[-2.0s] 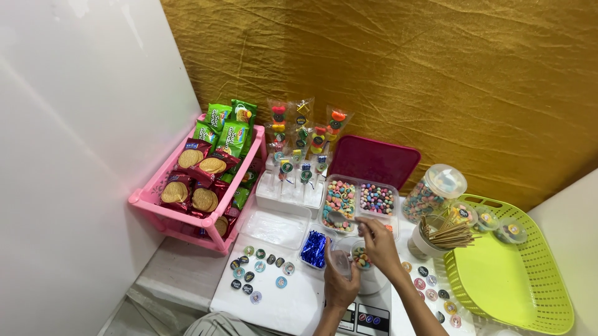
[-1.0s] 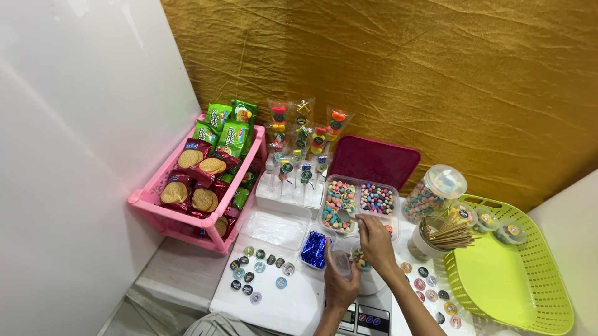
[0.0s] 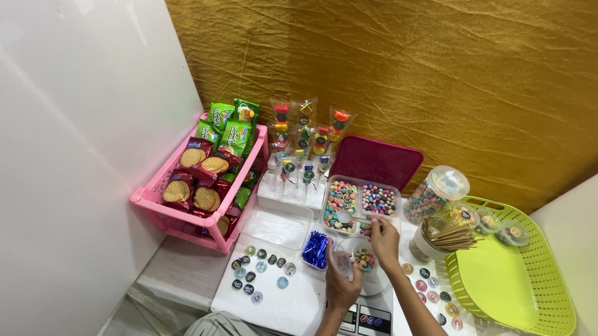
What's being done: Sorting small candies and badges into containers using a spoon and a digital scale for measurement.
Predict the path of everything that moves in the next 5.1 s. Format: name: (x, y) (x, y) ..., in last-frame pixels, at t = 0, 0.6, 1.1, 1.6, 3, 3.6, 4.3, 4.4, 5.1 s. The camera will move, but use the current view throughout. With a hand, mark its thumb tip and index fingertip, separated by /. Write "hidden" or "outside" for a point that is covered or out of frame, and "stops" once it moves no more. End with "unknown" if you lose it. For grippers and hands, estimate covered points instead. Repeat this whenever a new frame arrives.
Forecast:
metal spoon: (356, 219) (357, 221) (357, 218) (388, 248) (353, 227) (365, 208) (360, 208) (359, 208) (360, 214)
right hand: (374, 220)/(367, 217) (379, 223)/(371, 220) (380, 222)/(372, 219) (424, 259)/(412, 252) (367, 239)/(361, 227) (375, 218)/(371, 208) (369, 212)/(366, 207) (368, 213)/(365, 207) (377, 217)/(371, 212)

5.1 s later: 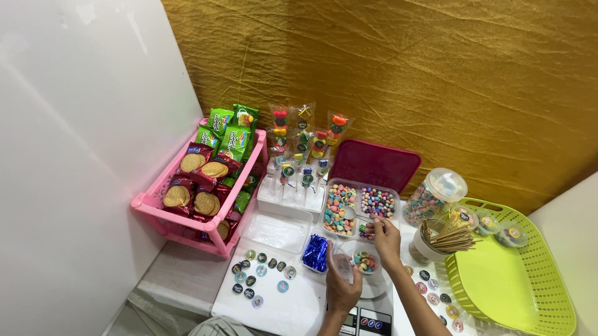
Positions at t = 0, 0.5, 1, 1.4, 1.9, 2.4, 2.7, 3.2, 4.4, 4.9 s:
metal spoon: (360, 217) (359, 213) (360, 214) (361, 212) (373, 223) (388, 241) (394, 263) (382, 270) (385, 258) (369, 228)
right hand: (376, 220)/(371, 215) (373, 216)/(370, 213) (377, 216)/(371, 213) (383, 217)/(376, 215) (399, 230)/(390, 226) (416, 250)/(406, 243) (418, 277)/(412, 267) (403, 288)/(397, 278) (402, 277)/(396, 267) (384, 239)/(380, 228)

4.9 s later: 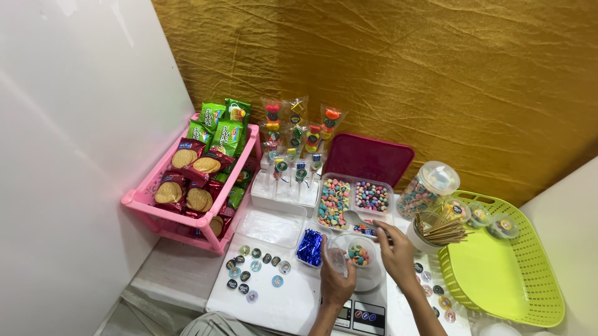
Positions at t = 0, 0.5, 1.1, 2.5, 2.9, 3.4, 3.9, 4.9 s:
metal spoon: (363, 221) (346, 206) (351, 206) (369, 216) (386, 253) (381, 258) (378, 261) (355, 218)
right hand: (377, 231)/(374, 221) (357, 212)/(352, 204) (369, 206)/(362, 203) (395, 222)/(386, 218) (411, 267)/(405, 256) (403, 278)/(399, 265) (396, 282)/(389, 271) (365, 229)/(362, 218)

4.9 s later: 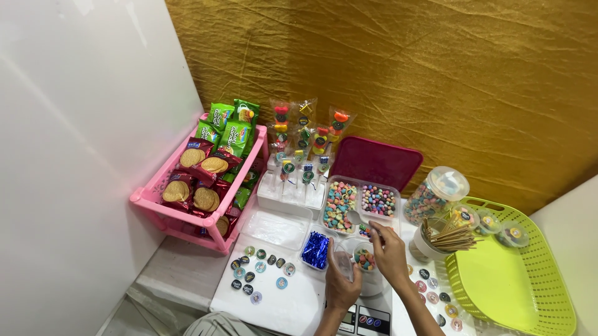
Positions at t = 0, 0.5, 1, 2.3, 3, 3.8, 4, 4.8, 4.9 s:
metal spoon: (362, 222) (355, 220) (365, 219) (386, 260) (383, 262) (383, 262) (385, 258) (381, 266) (380, 266)
right hand: (372, 233)/(369, 222) (369, 224)/(365, 219) (388, 226)/(381, 220) (403, 284)/(396, 271) (398, 282)/(390, 268) (398, 283)/(390, 268) (401, 280)/(394, 266) (398, 288)/(389, 274) (396, 288)/(387, 274)

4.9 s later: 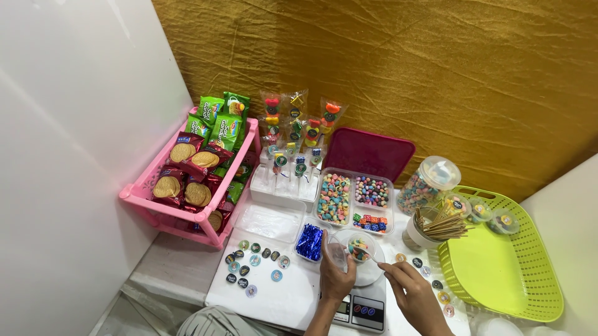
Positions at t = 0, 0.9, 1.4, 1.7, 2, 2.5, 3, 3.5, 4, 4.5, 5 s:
metal spoon: (372, 258) (370, 221) (353, 206) (344, 205) (343, 210) (345, 205) (346, 205) (352, 203) (357, 203) (353, 207) (349, 205)
right hand: (388, 279)/(379, 265) (385, 236)/(381, 224) (359, 219)/(358, 209) (355, 217)/(350, 206) (353, 219)/(349, 210) (354, 213)/(350, 205) (361, 209)/(355, 203) (371, 207)/(366, 201) (372, 208)/(368, 201) (366, 211)/(363, 205) (360, 212)/(358, 205)

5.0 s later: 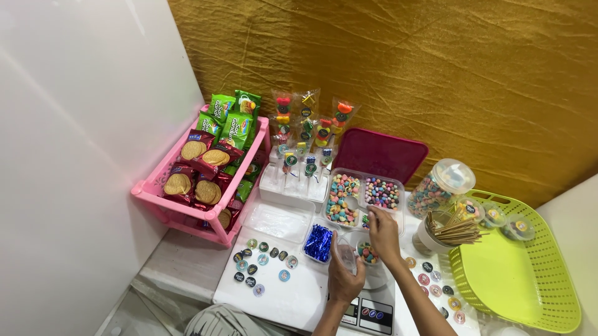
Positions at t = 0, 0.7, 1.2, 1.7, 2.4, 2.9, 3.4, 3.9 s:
metal spoon: (360, 207) (360, 208) (360, 210) (376, 218) (394, 255) (388, 260) stops
right hand: (370, 215)/(369, 207) (376, 209)/(370, 207) (379, 211)/(372, 209) (401, 223)/(392, 218) (409, 275)/(408, 263) (401, 281)/(396, 266) stops

